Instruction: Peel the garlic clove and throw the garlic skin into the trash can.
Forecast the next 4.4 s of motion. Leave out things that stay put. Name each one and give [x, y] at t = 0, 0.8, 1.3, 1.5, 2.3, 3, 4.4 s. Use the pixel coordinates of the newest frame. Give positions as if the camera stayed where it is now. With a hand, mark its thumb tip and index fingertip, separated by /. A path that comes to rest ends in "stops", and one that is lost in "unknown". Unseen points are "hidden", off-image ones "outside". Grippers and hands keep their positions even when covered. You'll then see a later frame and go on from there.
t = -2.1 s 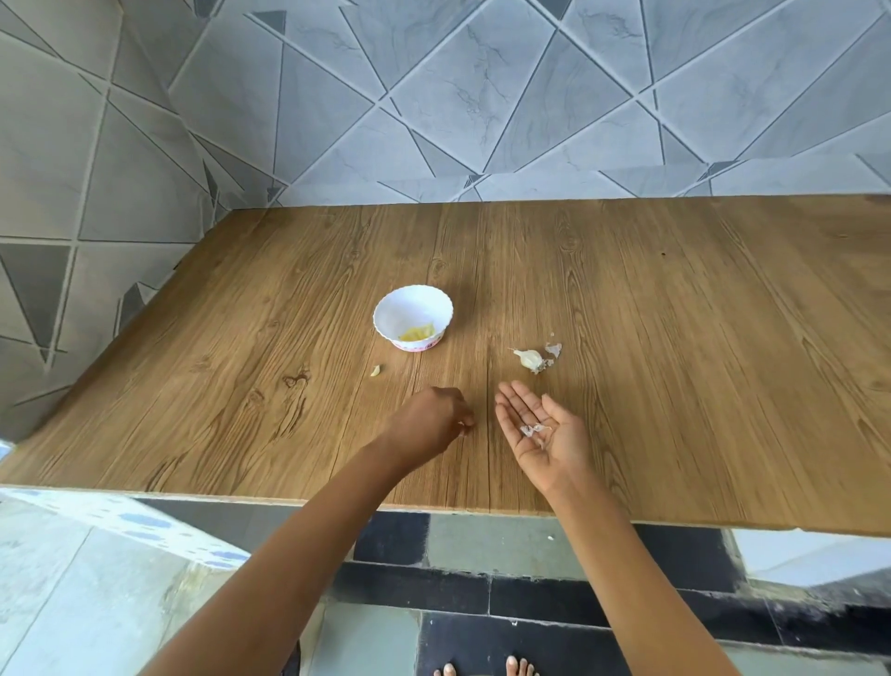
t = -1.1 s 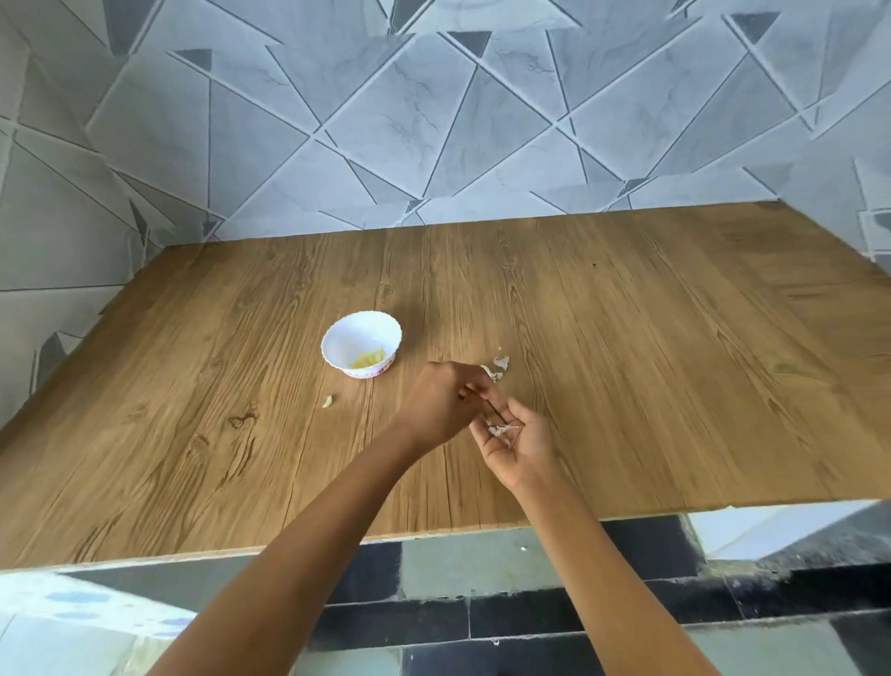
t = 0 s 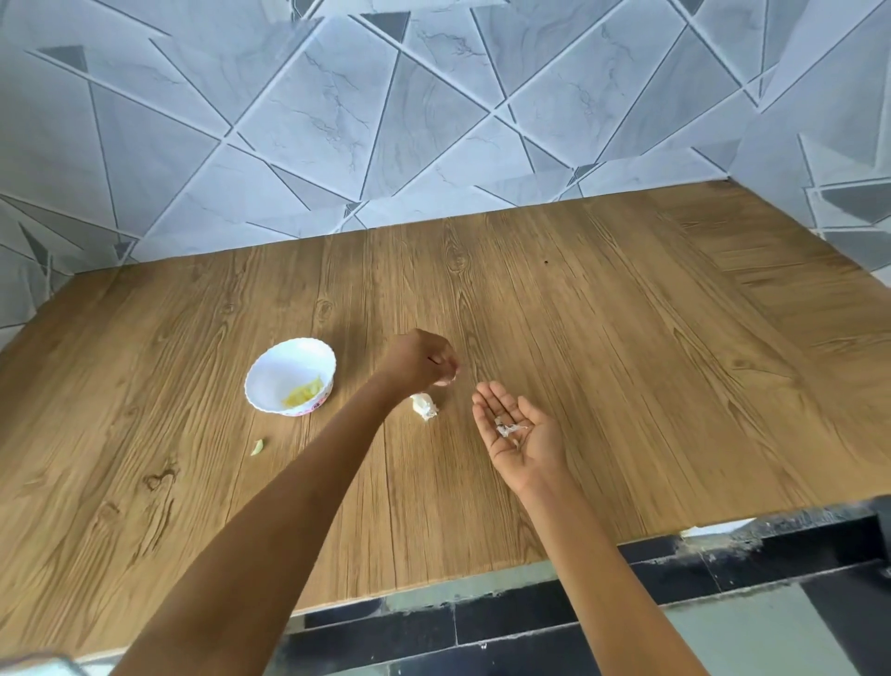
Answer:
bunch of garlic skins: [508, 429] [434, 437] [487, 439] [511, 433] [458, 421] [333, 492] hidden
left hand: [444, 375]/[453, 372] [411, 426]/[432, 421] [428, 359]/[438, 359] [437, 358]/[446, 362] [441, 411]/[436, 404] [240, 525]/[250, 504] outside
right hand: [510, 396]/[481, 386] [426, 411]/[411, 406] [487, 414]/[457, 402] [511, 407]/[482, 395] [458, 395]/[435, 389] [326, 463]/[289, 475] outside

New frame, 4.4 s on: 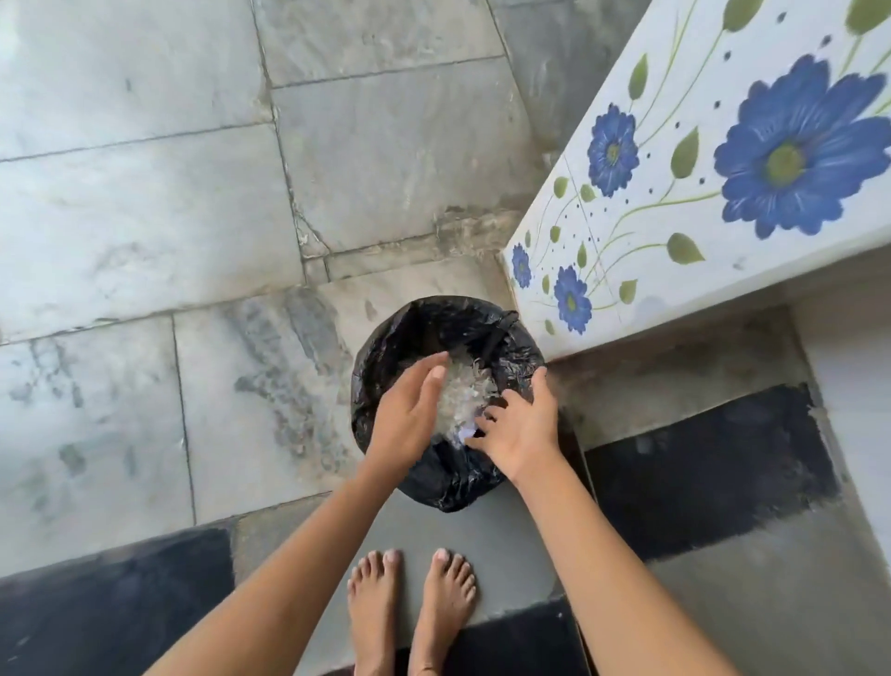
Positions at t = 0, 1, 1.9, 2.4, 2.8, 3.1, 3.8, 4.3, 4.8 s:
left hand: [439, 367]/[449, 355] [607, 388]/[578, 288] unknown
right hand: [535, 367]/[492, 386] [759, 419]/[760, 343] unknown

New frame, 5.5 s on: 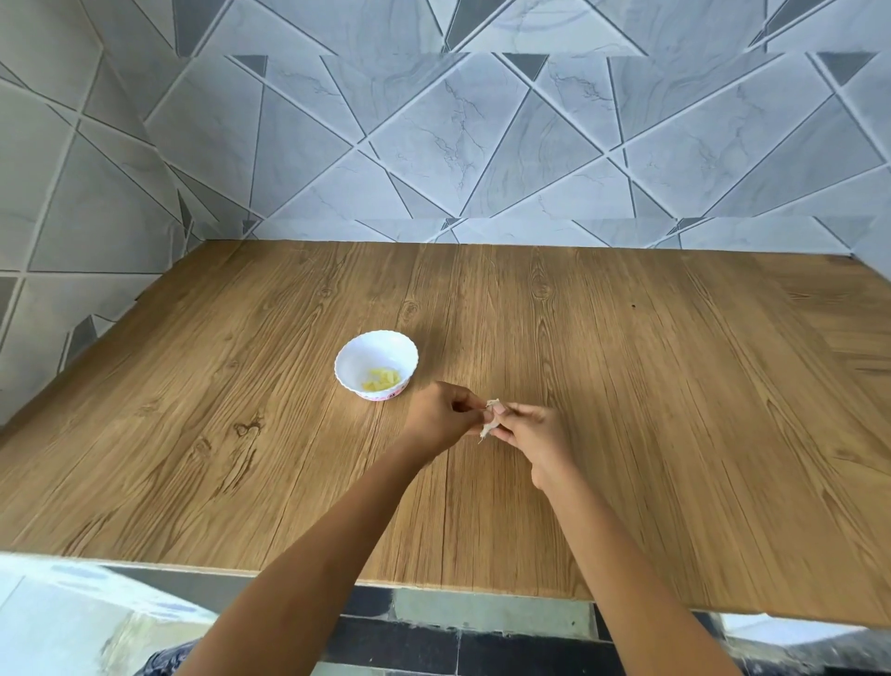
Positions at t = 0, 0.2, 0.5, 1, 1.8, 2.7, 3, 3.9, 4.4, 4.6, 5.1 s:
garlic bulb piece: [491, 418] [488, 416] [486, 405] [487, 416] [472, 406] hidden hidden [474, 403] stops
garlic clove: hidden hidden hidden hidden [497, 398] [497, 392] [496, 395] [415, 460] [402, 495] [404, 491] [413, 478]
left hand: [487, 417]/[485, 415] [485, 415]/[483, 417] [483, 398]/[487, 395] [481, 403]/[481, 402] [472, 388]/[473, 393] [494, 391]/[493, 392] [493, 394]/[497, 395] [413, 463]/[421, 454] [401, 494]/[404, 491] [402, 488]/[404, 489] [410, 478]/[413, 477]
right hand: [492, 408]/[488, 403] [489, 406]/[486, 401] [488, 411]/[489, 392] [492, 405]/[487, 399] [502, 398]/[498, 393] [495, 399]/[508, 375] [494, 401]/[504, 378] [469, 468]/[460, 451] [432, 496]/[449, 467] [432, 497]/[449, 467] [416, 484]/[414, 475]

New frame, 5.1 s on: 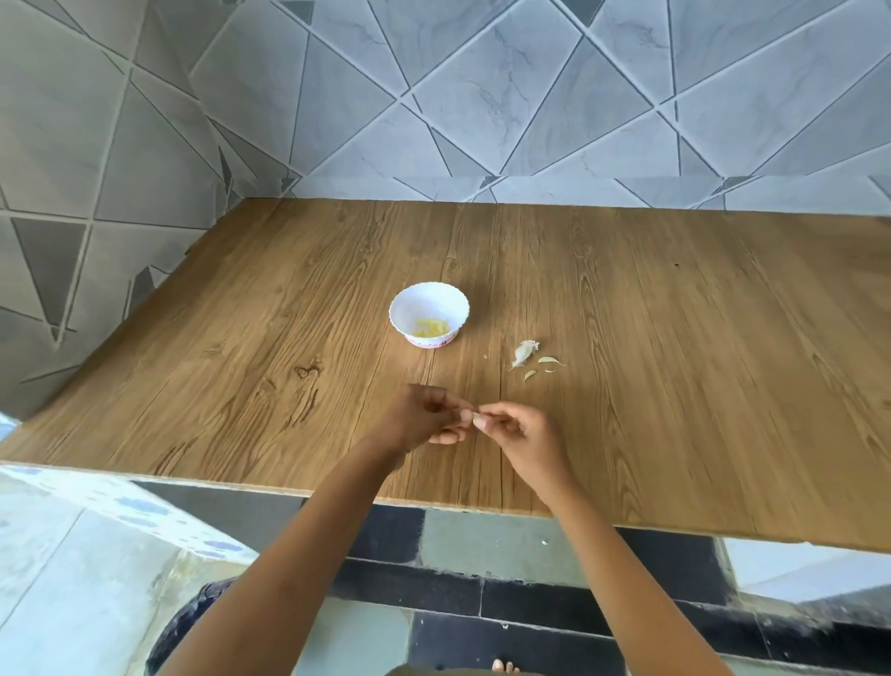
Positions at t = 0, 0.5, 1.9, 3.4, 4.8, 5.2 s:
garlic clove: [472, 415] [470, 400] [479, 396] [473, 408] [481, 402] [481, 401]
left hand: [471, 414]/[472, 415] [473, 398]/[470, 414] [468, 396]/[475, 407] [460, 409]/[462, 421] [450, 395]/[454, 406] [447, 411]/[444, 400]
right hand: [476, 421]/[472, 413] [482, 394]/[486, 406] [487, 396]/[476, 408] [483, 413]/[480, 424] stops

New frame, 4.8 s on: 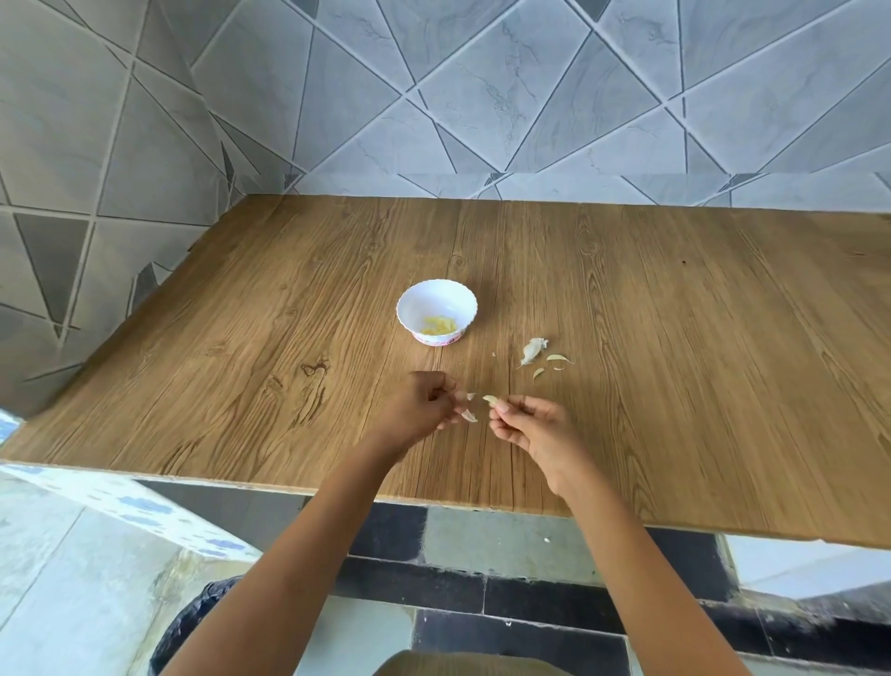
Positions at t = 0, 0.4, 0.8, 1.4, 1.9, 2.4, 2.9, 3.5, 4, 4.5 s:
garlic clove: [491, 400] [492, 399] [485, 402] [398, 367] [392, 376] stops
bunch of garlic skins: [468, 414] [465, 426] [465, 426] [465, 426] [465, 426] [476, 430] [535, 427] [537, 427] [551, 438] [548, 435]
left hand: [460, 393]/[463, 404] [457, 409]/[454, 398] [471, 404]/[478, 394] [391, 369]/[390, 364] [426, 402]/[448, 395] [467, 430]/[482, 429] [529, 403]/[545, 404] [509, 397]/[541, 402] [469, 361]/[502, 341] [484, 399]/[491, 400]
right hand: [492, 408]/[489, 405] [497, 411]/[496, 400] [490, 406]/[489, 399] [493, 433]/[503, 416] [492, 439]/[508, 412] [504, 427]/[512, 397] [537, 393]/[525, 393] [542, 397]/[521, 391] [557, 406]/[533, 395] [552, 403]/[530, 394]

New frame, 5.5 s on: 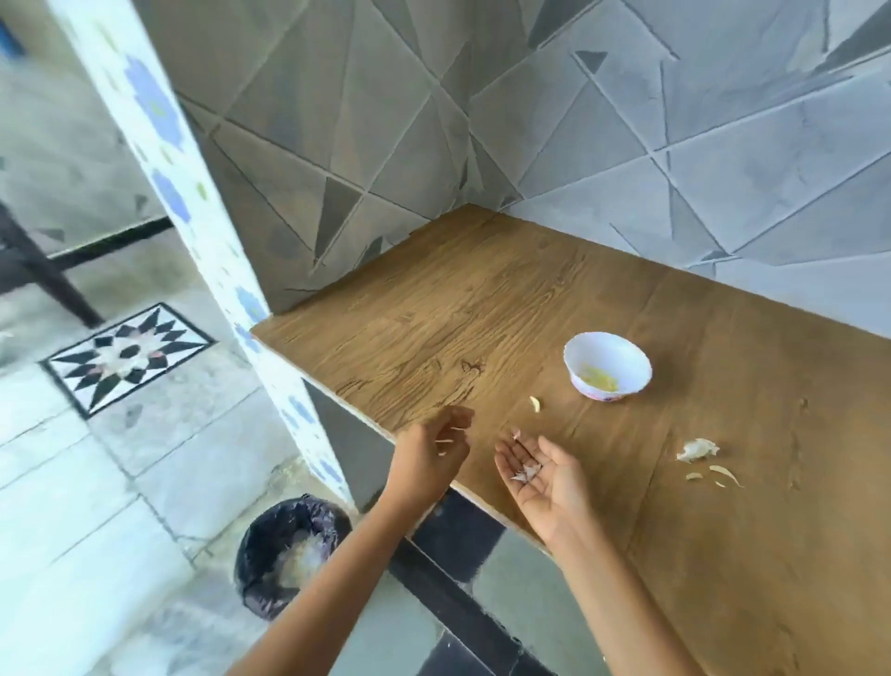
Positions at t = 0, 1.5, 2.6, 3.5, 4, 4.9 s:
left hand: [462, 440]/[474, 416] [275, 540]/[281, 531] [262, 541]/[261, 536] [361, 457]/[368, 420] [511, 408]/[536, 402] [647, 368]/[657, 376]
right hand: [531, 439]/[508, 434] [307, 510]/[301, 537] [290, 516]/[295, 523] [415, 482]/[445, 462] [619, 484]/[647, 482] [649, 483]/[686, 474]

